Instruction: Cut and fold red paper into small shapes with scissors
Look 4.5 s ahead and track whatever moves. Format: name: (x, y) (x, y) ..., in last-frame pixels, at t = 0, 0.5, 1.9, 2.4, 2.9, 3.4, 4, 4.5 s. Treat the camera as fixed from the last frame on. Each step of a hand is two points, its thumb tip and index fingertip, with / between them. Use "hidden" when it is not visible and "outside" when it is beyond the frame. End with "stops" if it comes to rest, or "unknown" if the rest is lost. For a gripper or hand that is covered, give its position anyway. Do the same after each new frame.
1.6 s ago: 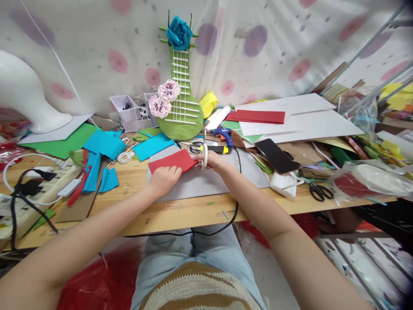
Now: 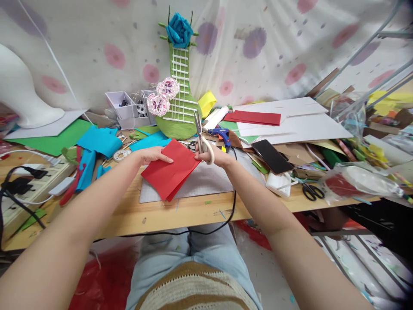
folded red paper: (171, 171) (164, 164) (151, 166) (154, 164) (155, 163) (154, 164) (155, 165) (159, 166)
white-handled scissors: (203, 143) (205, 154) (199, 165) (199, 165) stops
left hand: (173, 162)/(175, 158) (165, 159)/(165, 154) (151, 160)/(151, 155) (155, 158)/(155, 150) (156, 157)/(155, 150) (155, 158)/(154, 150) (157, 158)/(156, 152) (159, 159)/(158, 152)
right hand: (195, 159)/(197, 151) (207, 144)/(199, 164) (202, 149)/(192, 181) (206, 150)/(195, 181) (208, 149)/(199, 176) (206, 152)/(201, 174) (214, 161)/(199, 180) (211, 152)/(197, 179)

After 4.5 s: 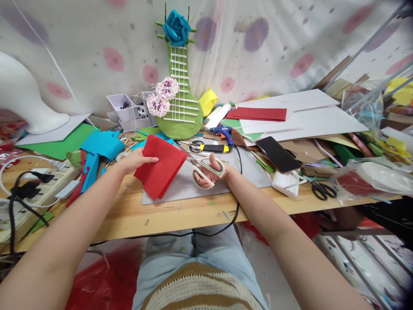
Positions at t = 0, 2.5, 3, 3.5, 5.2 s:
white-handled scissors: (203, 166) (203, 163) (203, 162) (205, 156) (196, 174)
right hand: (212, 152)/(199, 180) (210, 147)/(197, 173) (207, 148)/(195, 171) (213, 142)/(198, 163) (203, 154)/(190, 189)

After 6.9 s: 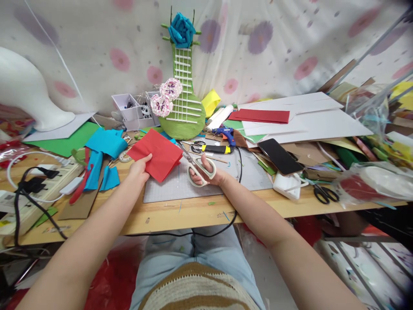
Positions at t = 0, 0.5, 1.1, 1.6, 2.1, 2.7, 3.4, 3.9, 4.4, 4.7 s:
folded red paper: (156, 155) (154, 156) (162, 157) (164, 157) (164, 158) (170, 159) (170, 160) (174, 161) stops
white-handled scissors: (197, 165) (196, 166) (198, 167) (199, 165) (199, 164) (201, 162) (200, 162) (202, 159) stops
left hand: (153, 154)/(150, 150) (151, 155)/(148, 150) (159, 156)/(156, 152) (162, 156)/(158, 153) (161, 156)/(158, 153) (168, 158)/(165, 154) (167, 158)/(163, 154) (172, 158)/(168, 154) stops
right hand: (200, 151)/(193, 174) (199, 154)/(193, 175) (201, 151)/(192, 176) (200, 151)/(195, 172) (201, 151)/(194, 173) (204, 146)/(193, 169) (202, 148)/(194, 170) (206, 144)/(194, 169) (204, 146)/(200, 170) (203, 142)/(191, 165)

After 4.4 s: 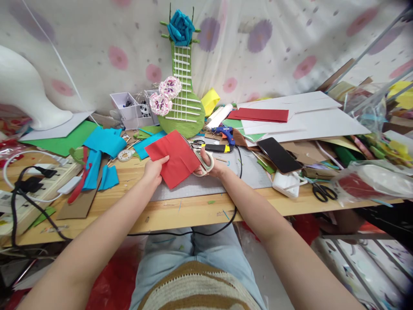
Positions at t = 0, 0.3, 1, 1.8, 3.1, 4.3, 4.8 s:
folded red paper: (173, 159) (174, 161) (180, 160) (147, 148) (157, 151) hidden (169, 157)
white-handled scissors: (200, 158) (201, 157) (199, 163) (196, 169) (198, 162) (199, 166) (201, 163)
left hand: (170, 157)/(166, 152) (172, 158)/(168, 153) (177, 158)/(173, 153) (143, 151)/(142, 144) (153, 152)/(153, 146) unknown
right hand: (204, 145)/(199, 169) (203, 141)/(190, 164) unknown

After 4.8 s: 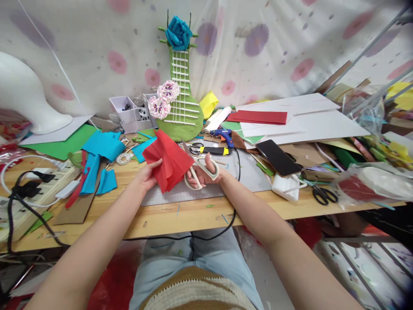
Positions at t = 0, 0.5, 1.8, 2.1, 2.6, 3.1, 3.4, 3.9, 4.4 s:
folded red paper: (168, 160) (165, 159) (171, 163) (170, 162) (169, 162) (173, 165) (176, 165) (177, 164) (166, 160)
left hand: (163, 161)/(165, 155) (161, 160)/(161, 155) (168, 161)/(166, 157) (167, 160)/(166, 156) (166, 161)/(164, 156) (172, 163)/(168, 157) (174, 163)/(170, 157) (174, 161)/(170, 156) (162, 160)/(161, 155)
right hand: (204, 150)/(191, 175) (201, 152)/(193, 174) (201, 149)/(191, 173) (201, 151)/(194, 173) (201, 150)/(193, 172) (199, 150)/(185, 171) (202, 148)/(185, 169) (200, 150)/(195, 167) (206, 145)/(196, 166)

